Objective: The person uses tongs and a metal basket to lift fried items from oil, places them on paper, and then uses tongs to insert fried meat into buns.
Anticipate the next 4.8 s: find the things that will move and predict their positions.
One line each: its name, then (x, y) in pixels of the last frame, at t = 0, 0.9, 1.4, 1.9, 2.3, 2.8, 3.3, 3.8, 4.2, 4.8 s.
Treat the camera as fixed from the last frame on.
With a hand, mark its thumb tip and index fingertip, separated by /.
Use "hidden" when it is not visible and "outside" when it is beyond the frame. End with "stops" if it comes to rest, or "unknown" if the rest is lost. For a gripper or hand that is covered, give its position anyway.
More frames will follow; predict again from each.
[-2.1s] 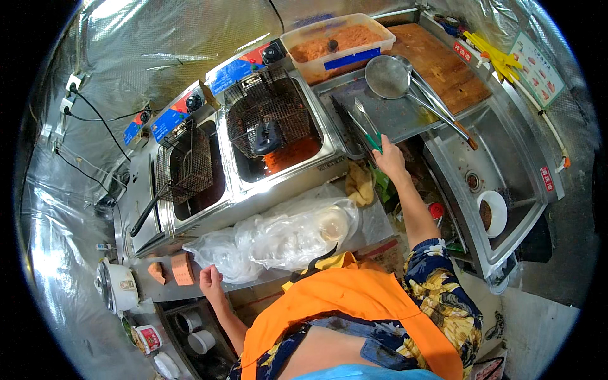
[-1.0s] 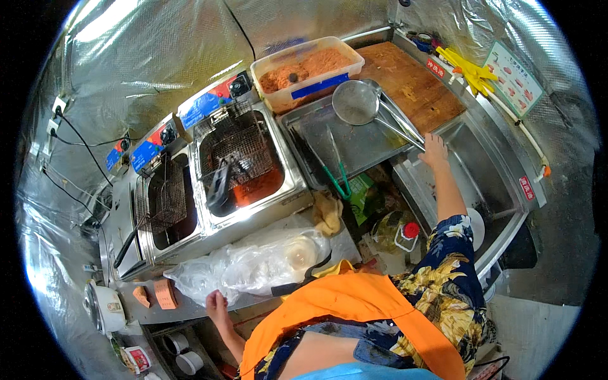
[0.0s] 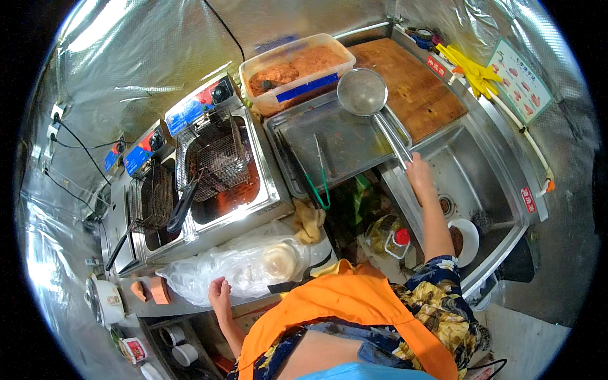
green-handled metal tongs: (316, 177) (316, 177) (316, 177) (316, 177) (316, 177) (316, 177) (312, 159) (413, 234) (489, 246) (519, 241)
stacked long-handled round strainers: (369, 103) (375, 100) (395, 114) stops
black-handled wire fry basket: (215, 163) (215, 163) (215, 163) (212, 162) (202, 148) (206, 153) (201, 140) (343, 89) (486, 169) (502, 180)
left hand: (225, 282)/(224, 279) (226, 285)/(225, 282) (213, 290)/(220, 294) (212, 299)/(216, 300) (214, 294)/(214, 286) (227, 261)/(229, 238) (231, 271)/(227, 244) (315, 263)/(321, 231) (422, 262)/(427, 255) (440, 252)/(450, 236)
right hand: (407, 163)/(412, 159) (407, 154)/(412, 147) (306, 171)/(303, 175) (178, 161)/(179, 181) (205, 245)/(205, 227) (258, 266)/(251, 252) (315, 179)/(330, 158) (416, 267)/(402, 257) (486, 276)/(499, 257) (503, 275)/(517, 260)

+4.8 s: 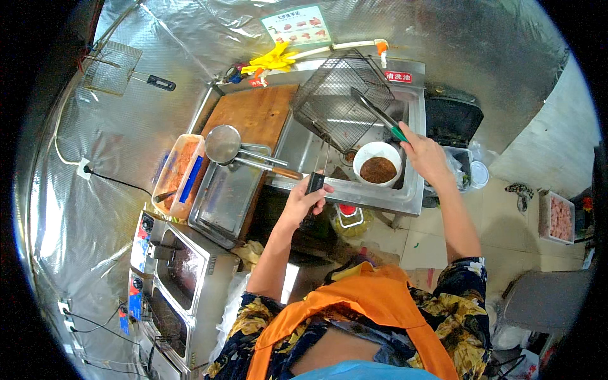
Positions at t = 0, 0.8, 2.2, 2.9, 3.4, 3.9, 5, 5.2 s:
green-handled metal tongs: (380, 115) (349, 112) (353, 117) (380, 111) (377, 112) (372, 142) (296, 148) (263, 161)
black-handled wire fry basket: (344, 100) (334, 101) (314, 113) (305, 128) (313, 135) (207, 189) (219, 193) (219, 193)
left hand: (322, 192)/(323, 175) (318, 189)/(324, 173) (295, 190)/(289, 171) (274, 202)/(265, 176) (285, 210)/(274, 187) (241, 218)/(240, 211) (185, 333)/(188, 319) (158, 365)/(163, 348)
right hand: (401, 147)/(399, 125) (366, 146)/(366, 125) (367, 142)/(372, 121) (384, 141)/(392, 123) (387, 130)/(390, 125) (382, 158)/(381, 157) (313, 167)/(321, 172) (286, 182)/(292, 185)

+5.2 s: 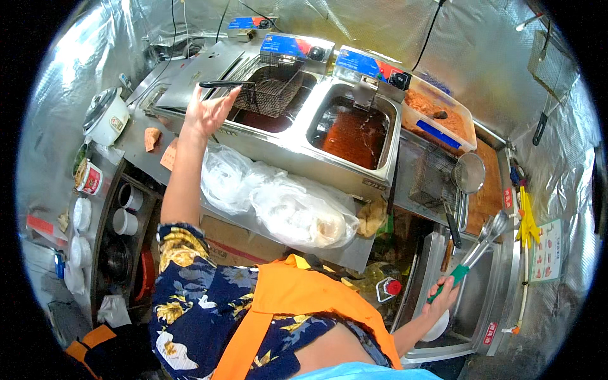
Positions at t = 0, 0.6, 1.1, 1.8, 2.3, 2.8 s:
green-handled metal tongs: (472, 255) (458, 272) (481, 313) (496, 306) (481, 328) (504, 328)
black-handled wire fry basket: (269, 91) (275, 41) (504, 154) (507, 286) (498, 250) (491, 255)
left hand: (209, 81)/(239, 90) (239, 79)/(265, 68) (422, 212)/(439, 194) (453, 301)/(467, 291) (449, 266)/(469, 256) (445, 256)/(469, 250)
right hand: (453, 278)/(448, 280) (435, 293)/(432, 293) (443, 334)/(460, 327) (473, 324)/(482, 318) (454, 350)/(463, 346) (481, 346)/(489, 345)

